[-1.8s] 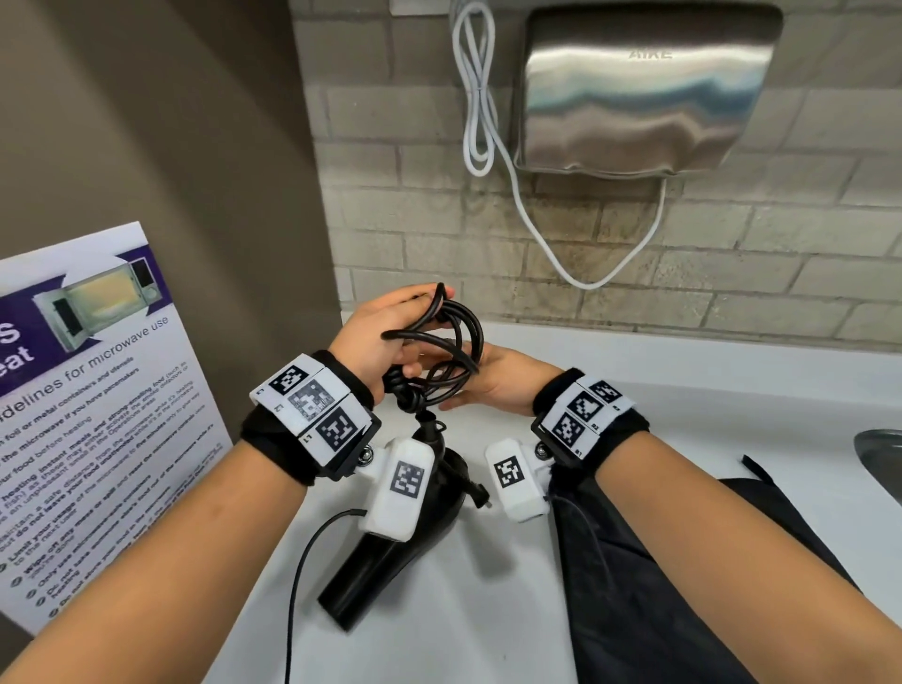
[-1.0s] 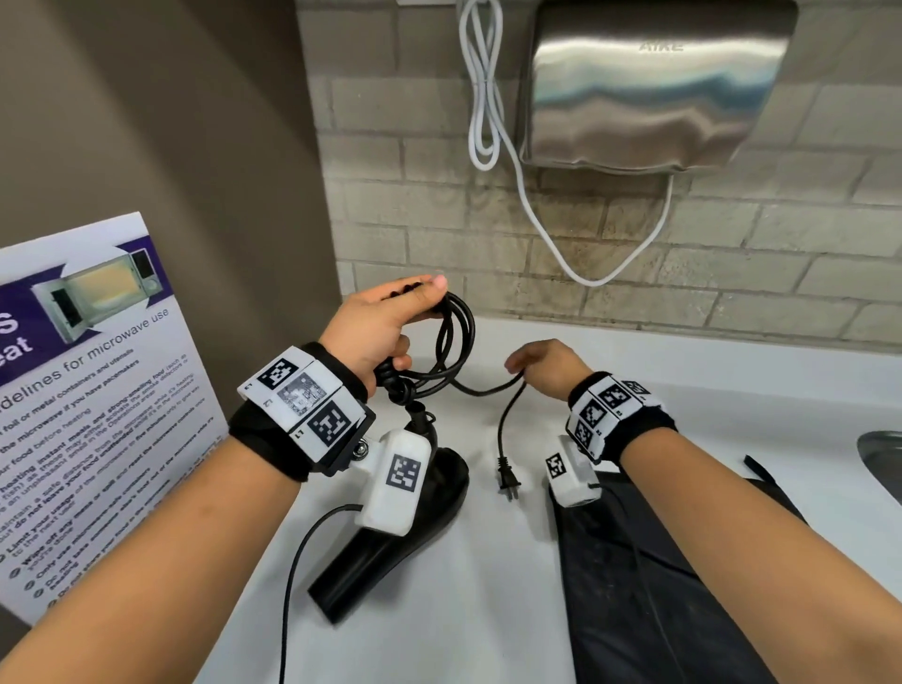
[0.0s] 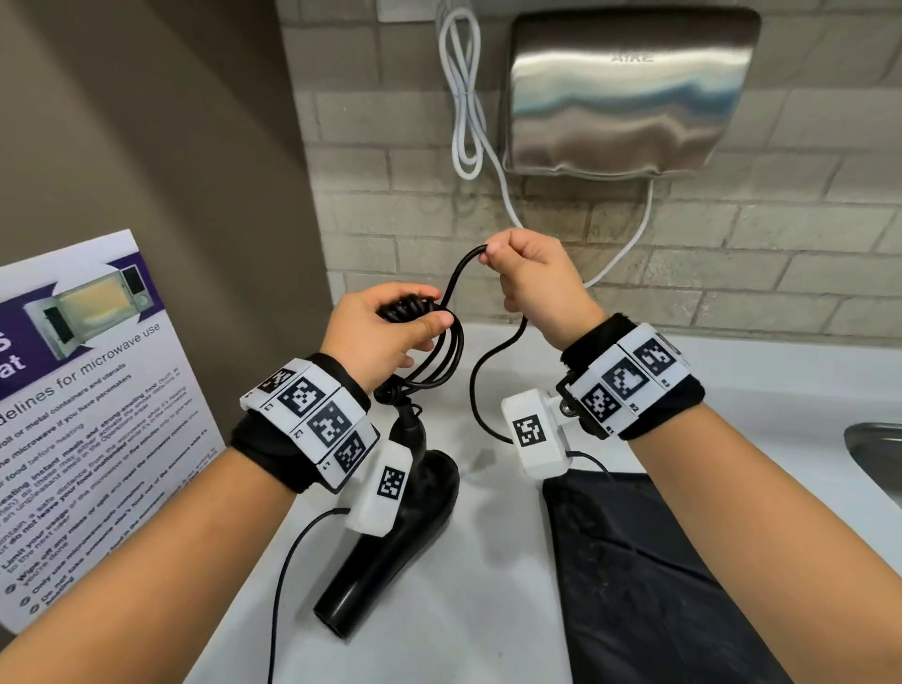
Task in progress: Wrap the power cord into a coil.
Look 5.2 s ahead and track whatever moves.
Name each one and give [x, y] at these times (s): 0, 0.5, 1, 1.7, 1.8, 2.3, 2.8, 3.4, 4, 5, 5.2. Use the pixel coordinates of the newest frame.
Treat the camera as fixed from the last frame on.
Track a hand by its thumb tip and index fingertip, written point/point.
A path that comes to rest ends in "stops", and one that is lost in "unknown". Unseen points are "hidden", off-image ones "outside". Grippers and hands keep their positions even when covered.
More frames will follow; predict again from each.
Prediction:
left hand: [449, 310]/[442, 291] [424, 292]/[423, 269] [428, 296]/[434, 285] [424, 294]/[431, 278] [424, 294]/[431, 278] [411, 280]/[412, 271] [403, 281]/[410, 271] [458, 305]/[461, 292] [419, 288]/[435, 279] [445, 297]/[463, 291] [443, 298]/[461, 294]
right hand: [490, 245]/[487, 262] [469, 282]/[483, 290] [450, 271]/[433, 280] [476, 463]/[465, 454] [500, 450]/[480, 458] [516, 303]/[512, 291] [455, 324]/[445, 322] [441, 337]/[438, 284] [535, 368]/[531, 376] [476, 282]/[481, 285] [462, 312]/[478, 314]

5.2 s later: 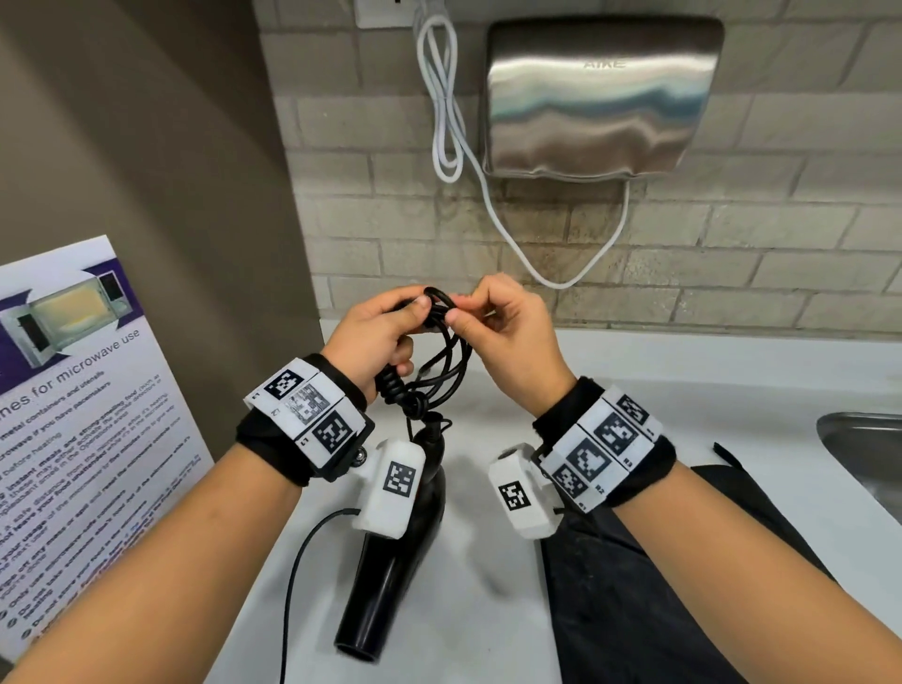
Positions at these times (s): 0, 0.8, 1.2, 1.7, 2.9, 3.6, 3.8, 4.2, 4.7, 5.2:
left hand: [425, 299]/[442, 294] [425, 292]/[431, 293] [425, 320]/[426, 297] [456, 323]/[444, 307] [413, 294]/[423, 285] [415, 291]/[424, 283] [431, 293]/[440, 288] [433, 292]/[450, 284] [416, 289]/[431, 294] [455, 318]/[448, 294]
right hand: [444, 312]/[458, 313] [448, 335]/[418, 366] [444, 314]/[449, 337] [475, 257]/[476, 275] [534, 429]/[522, 435] [455, 333]/[453, 331] [439, 343]/[442, 335] [423, 342]/[425, 294] [528, 398]/[518, 414] [441, 379]/[435, 329]

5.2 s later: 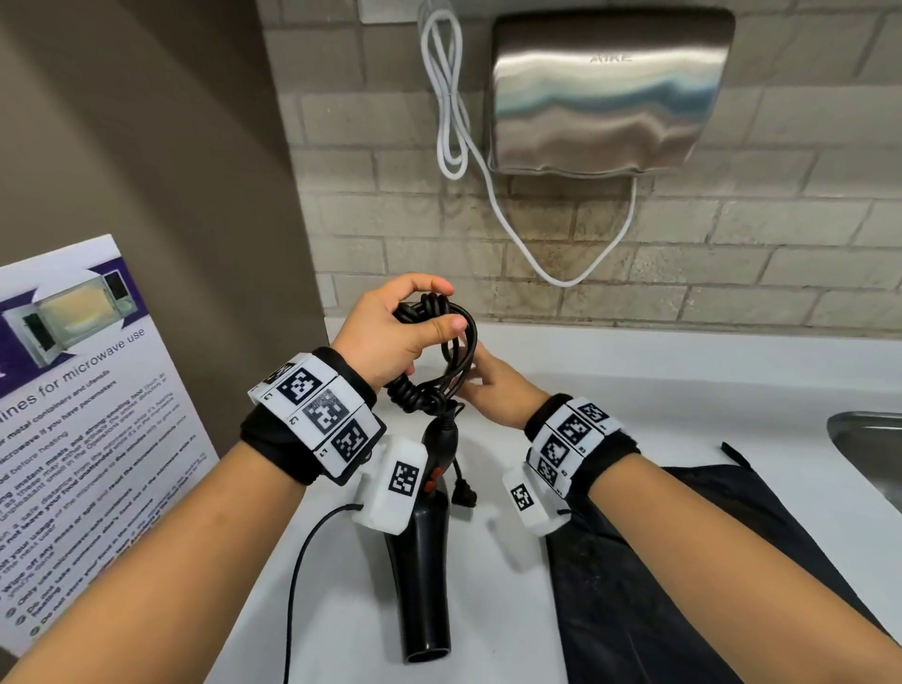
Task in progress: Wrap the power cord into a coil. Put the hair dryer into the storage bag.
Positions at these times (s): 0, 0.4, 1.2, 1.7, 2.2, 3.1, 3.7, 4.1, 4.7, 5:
left hand: [460, 317]/[454, 292] [436, 297]/[430, 292] [465, 323]/[478, 312] [432, 296]/[442, 288] [430, 295]/[445, 290] [442, 289]/[459, 283] [461, 315]/[456, 299] [456, 314]/[452, 305] [461, 336]/[468, 298] [470, 315]/[463, 315]
right hand: [446, 378]/[441, 327] [457, 365]/[468, 376] [485, 278]/[486, 285] [508, 391]/[507, 393] [517, 318]/[527, 309] [431, 342]/[428, 306] [466, 401]/[444, 397] [513, 262]/[511, 284] [506, 247]/[495, 257] [492, 248]/[478, 254]

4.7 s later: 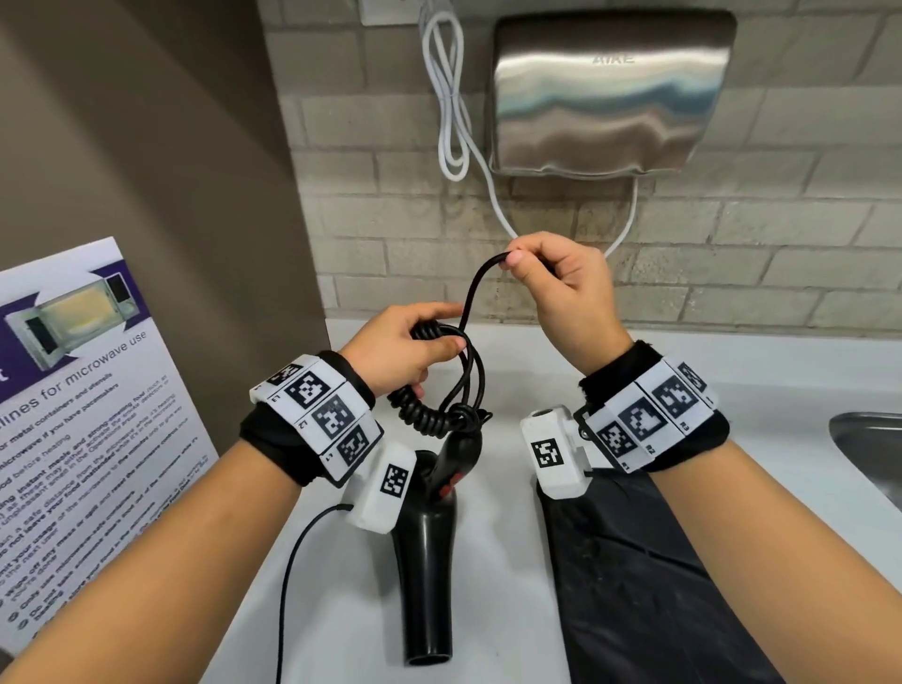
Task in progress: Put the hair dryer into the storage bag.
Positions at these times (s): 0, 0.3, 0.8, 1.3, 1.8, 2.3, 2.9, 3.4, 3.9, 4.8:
left hand: [464, 338]/[470, 300] [473, 317]/[466, 317] [428, 295]/[428, 304] [445, 294]/[453, 302] [457, 310]/[477, 278] [425, 281]/[448, 303] [433, 333]/[437, 322] [439, 330]/[454, 319] [397, 295]/[410, 301] [421, 298]/[440, 302]
right hand: [509, 249]/[498, 259] [495, 250]/[482, 256] [501, 382]/[492, 368] [464, 298]/[484, 272] [440, 355]/[433, 316] [453, 348]/[440, 364] [493, 249]/[475, 267] [483, 241]/[462, 257] [484, 310]/[466, 315] [417, 363]/[421, 358]

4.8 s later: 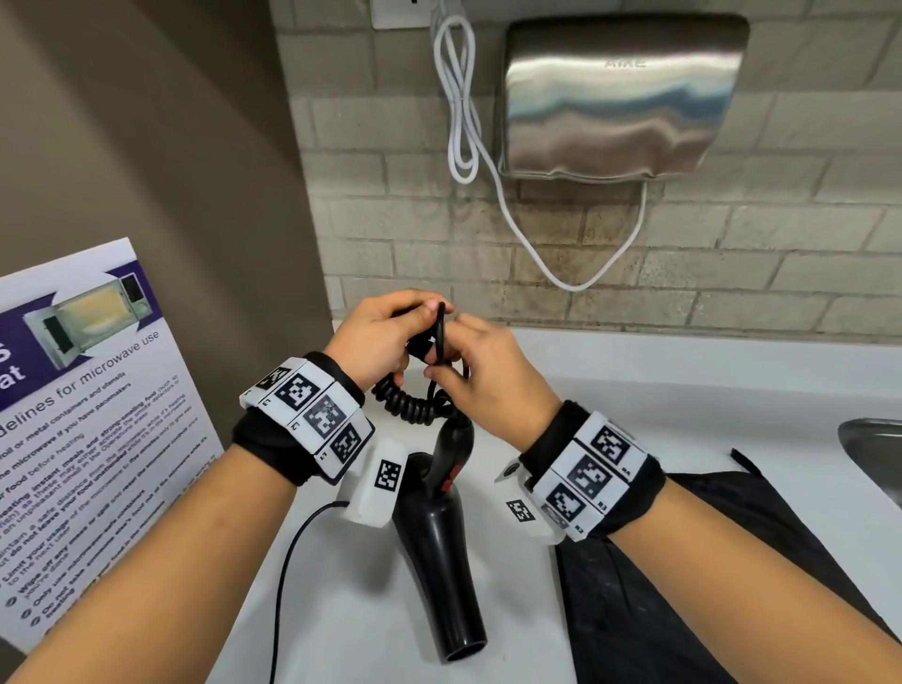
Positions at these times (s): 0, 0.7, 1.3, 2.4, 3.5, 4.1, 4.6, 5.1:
black hair dryer with power cord: [431, 522] [427, 521] [435, 524] [445, 520] [331, 451] [323, 443] stops
left hand: [431, 301]/[450, 305] [434, 343]/[436, 312] [454, 331]/[457, 312] [422, 345]/[426, 355] [474, 449]/[469, 419] [461, 525]/[460, 489] [434, 576]/[438, 527] [480, 532]/[472, 498]
right hand: [427, 366]/[431, 361] [442, 373]/[445, 365] [497, 301]/[482, 302] [465, 424]/[461, 411] [505, 428]/[505, 423] [504, 524]/[497, 515] [495, 523]/[493, 517] [594, 470]/[582, 441]

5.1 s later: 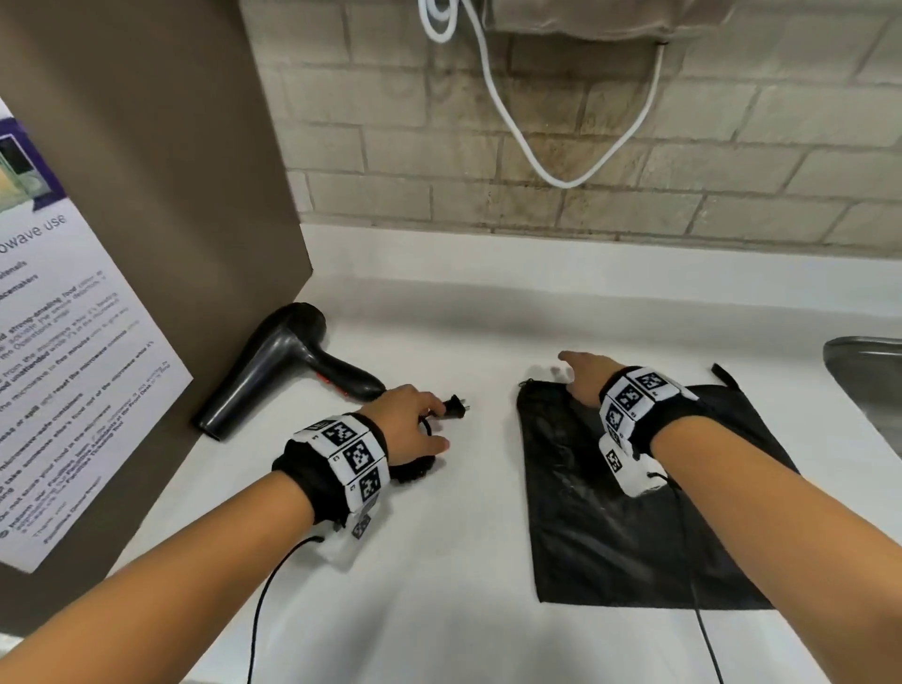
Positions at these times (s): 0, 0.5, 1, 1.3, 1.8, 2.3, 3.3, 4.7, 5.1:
black hair dryer with power cord: [287, 348] [313, 389] [313, 389] [313, 389] [313, 389] [313, 389] [313, 389] [313, 389] [285, 391]
black fabric storage bag: [651, 491] [651, 513] [607, 472] [623, 506] [560, 457] [532, 429] [524, 443] [269, 343] [236, 328]
left hand: [448, 439]/[443, 407] [553, 424]/[565, 380] [514, 352]/[539, 347] [563, 389]/[558, 408] [460, 350]/[487, 346] [451, 359]/[450, 343] [444, 438]/[463, 375] [284, 314]/[255, 260] [272, 308]/[243, 258]
right hand: [570, 382]/[561, 354] [584, 400]/[578, 396] [623, 399]/[624, 385] [615, 379]/[599, 377] [608, 385]/[623, 406] [639, 390]/[613, 398] [579, 382]/[595, 365] [408, 418]/[404, 389] [388, 445]/[352, 360]

